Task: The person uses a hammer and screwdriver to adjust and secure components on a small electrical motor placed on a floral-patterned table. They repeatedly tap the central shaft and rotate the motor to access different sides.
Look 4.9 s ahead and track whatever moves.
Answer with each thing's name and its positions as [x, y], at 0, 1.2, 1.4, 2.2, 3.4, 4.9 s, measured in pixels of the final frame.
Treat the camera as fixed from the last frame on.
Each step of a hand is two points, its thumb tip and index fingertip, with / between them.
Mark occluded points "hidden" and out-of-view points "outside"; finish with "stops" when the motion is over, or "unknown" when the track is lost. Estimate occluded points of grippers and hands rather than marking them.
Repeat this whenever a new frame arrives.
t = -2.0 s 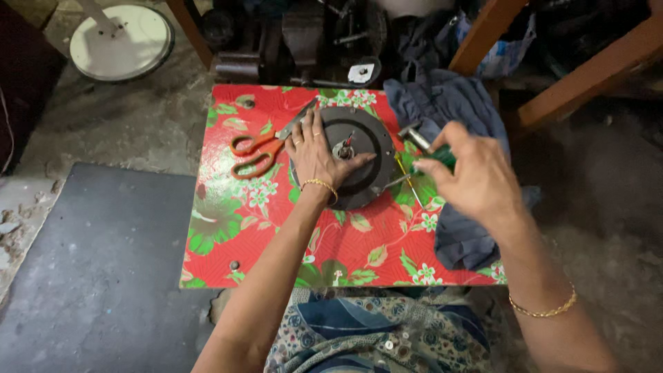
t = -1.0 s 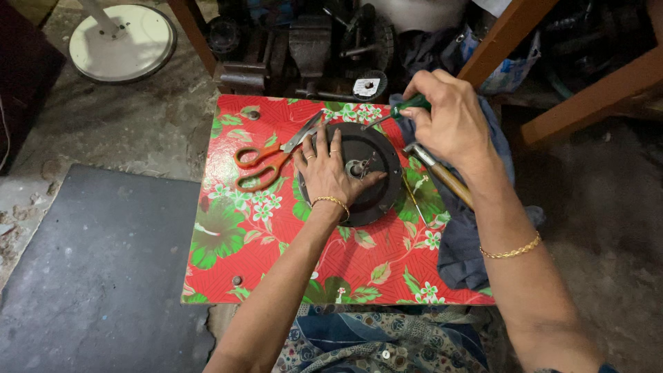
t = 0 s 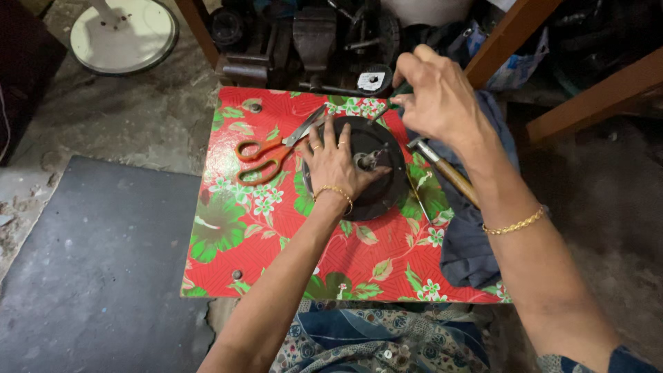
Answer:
green-handled screwdriver: [394, 103] [407, 98] [410, 100] [413, 199] [413, 208] [413, 208]
wooden-handled hammer: [448, 171] [448, 171] [448, 171] [448, 171] [415, 190] [415, 187]
left hand: [386, 174]/[344, 124] [383, 170]/[354, 125] [381, 172]/[353, 127] [367, 165]/[365, 148] [339, 109]/[362, 134] [343, 132]/[335, 117]
right hand: [401, 97]/[403, 82] [413, 76]/[433, 75] [415, 74]/[446, 63] [408, 203]/[412, 199] [415, 201]/[420, 195] [414, 199]/[423, 188]

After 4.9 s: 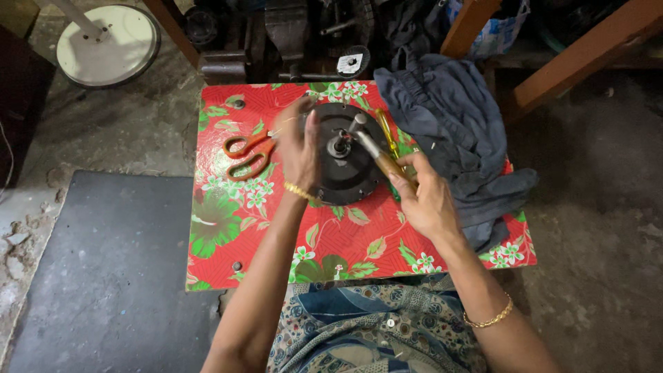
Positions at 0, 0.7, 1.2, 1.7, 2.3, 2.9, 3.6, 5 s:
wooden-handled hammer: [384, 162] [383, 155] [382, 145] [376, 149] [361, 167] [361, 167] [377, 166] [368, 141]
left hand: [315, 116]/[308, 102] [297, 126]/[294, 127] [295, 127]/[295, 129] [294, 126]/[295, 128] [295, 126]/[295, 127] [295, 123]/[293, 126] [294, 125]/[292, 126] [298, 123]/[301, 120]
right hand: [395, 175]/[403, 163] [392, 167]/[396, 152] [390, 159]/[393, 140] [387, 166]/[392, 149] [366, 177]/[375, 169] [369, 179]/[377, 167] [385, 181]/[393, 175] [379, 151]/[387, 144]

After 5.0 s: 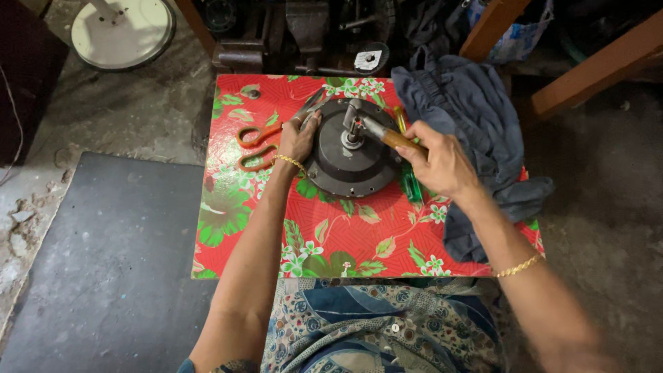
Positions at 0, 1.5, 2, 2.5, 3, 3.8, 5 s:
green-handled screwdriver: [405, 171] [405, 171] [405, 171] [405, 171] [405, 171] [409, 185] [433, 154]
wooden-handled hammer: [391, 137] [398, 166] [411, 157] [444, 146] [448, 164] stops
left hand: [317, 115]/[319, 113] [319, 114]/[320, 113] [316, 111]/[317, 109] [309, 121]/[313, 115] [307, 129]/[307, 112] [315, 133]/[316, 125] [307, 133]/[312, 123]
right hand: [402, 148]/[409, 142] [406, 177]/[415, 168] [418, 173]/[428, 164] [446, 153]/[455, 142] [462, 143]/[476, 136] [406, 187]/[417, 174] [455, 115]/[466, 103]

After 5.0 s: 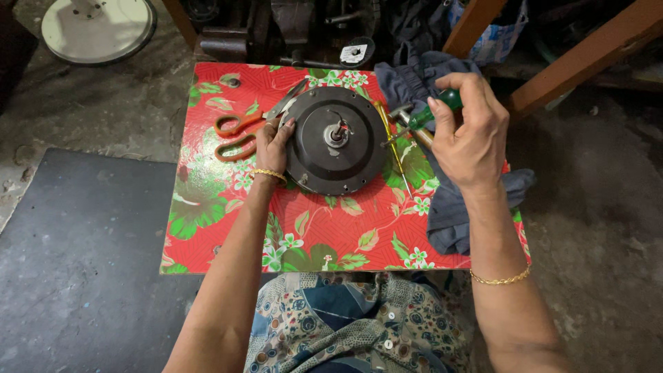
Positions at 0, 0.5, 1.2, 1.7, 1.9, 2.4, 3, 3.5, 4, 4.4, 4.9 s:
green-handled screwdriver: [413, 124] [414, 126] [418, 123] [422, 127] [416, 125] [349, 164] [317, 163] [319, 162] [320, 168] [326, 160] [417, 137]
right hand: [435, 98]/[446, 85] [427, 101]/[449, 90] [431, 110]/[446, 97] [430, 104]/[462, 105] [417, 111]/[446, 96] [367, 162]/[381, 141] [329, 156]/[337, 135] [324, 160]/[329, 136] [311, 175]/[332, 156] [316, 157]/[343, 142] [449, 123]/[455, 130]

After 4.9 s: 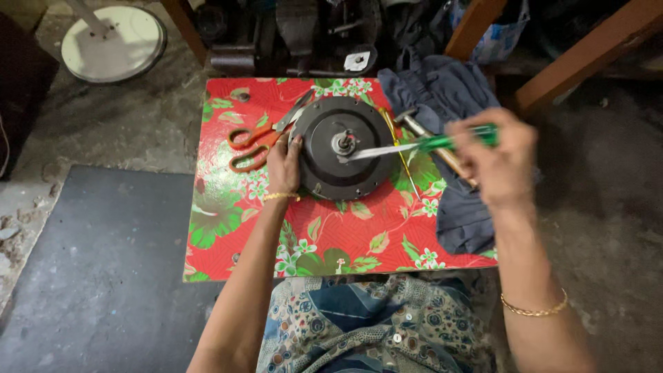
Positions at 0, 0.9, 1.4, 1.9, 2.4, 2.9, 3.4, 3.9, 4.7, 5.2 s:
round black fan motor: [343, 148] [347, 141] [347, 127] [346, 132] [348, 140] [350, 143] [344, 149] [342, 155] [345, 151] [347, 150]
green-handled screwdriver: [424, 145] [409, 155] [409, 155] [409, 155] [409, 155] [409, 155] [410, 156] [417, 142] [363, 41] [360, 46]
left hand: [298, 139]/[295, 131] [366, 93]/[361, 108] [359, 73]/[354, 97] [362, 78]/[356, 103] [369, 99]/[367, 114] [317, 122]/[306, 107] [332, 141]/[300, 122] [316, 139]/[301, 121] [302, 135]/[304, 126] [303, 134]/[305, 125]
right hand: [454, 129]/[462, 135] [376, 101]/[360, 101] [443, 143]/[404, 151] [422, 146]/[423, 149] [400, 170]/[407, 151] [400, 173]/[410, 151] [400, 170]/[409, 156] [413, 154]/[419, 150] [363, 57]/[372, 29] [361, 61]/[370, 34]

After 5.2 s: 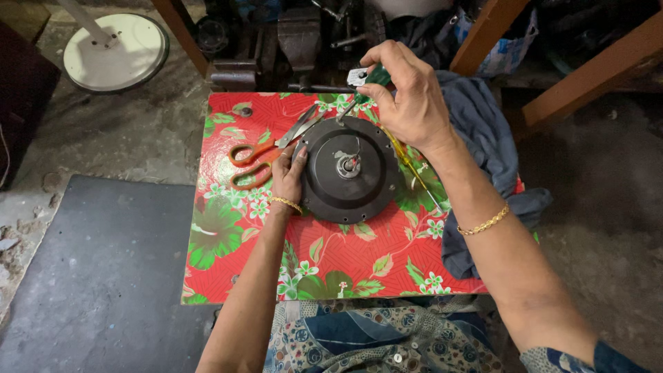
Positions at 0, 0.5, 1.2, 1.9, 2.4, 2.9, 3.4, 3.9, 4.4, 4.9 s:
green-handled screwdriver: [362, 95] [350, 94] [348, 88] [338, 88] [339, 88] [352, 100] [432, 183] [426, 187] [430, 185] [441, 172]
left hand: [303, 154]/[305, 143] [325, 169]/[303, 144] [327, 174]/[310, 144] [328, 175]/[310, 145] [328, 174]/[311, 143] [323, 169]/[308, 146] [316, 162]/[301, 132] [315, 161]/[301, 132] [316, 159]/[301, 132] [323, 152]/[310, 127]
right hand: [362, 89]/[371, 64] [348, 96]/[353, 72] [339, 79]/[357, 58] [342, 73]/[340, 43] [342, 75]/[345, 53] [357, 82]/[370, 61] [438, 152]/[452, 138] [426, 159]/[435, 141] [428, 160]/[437, 144] [444, 147]/[449, 131]

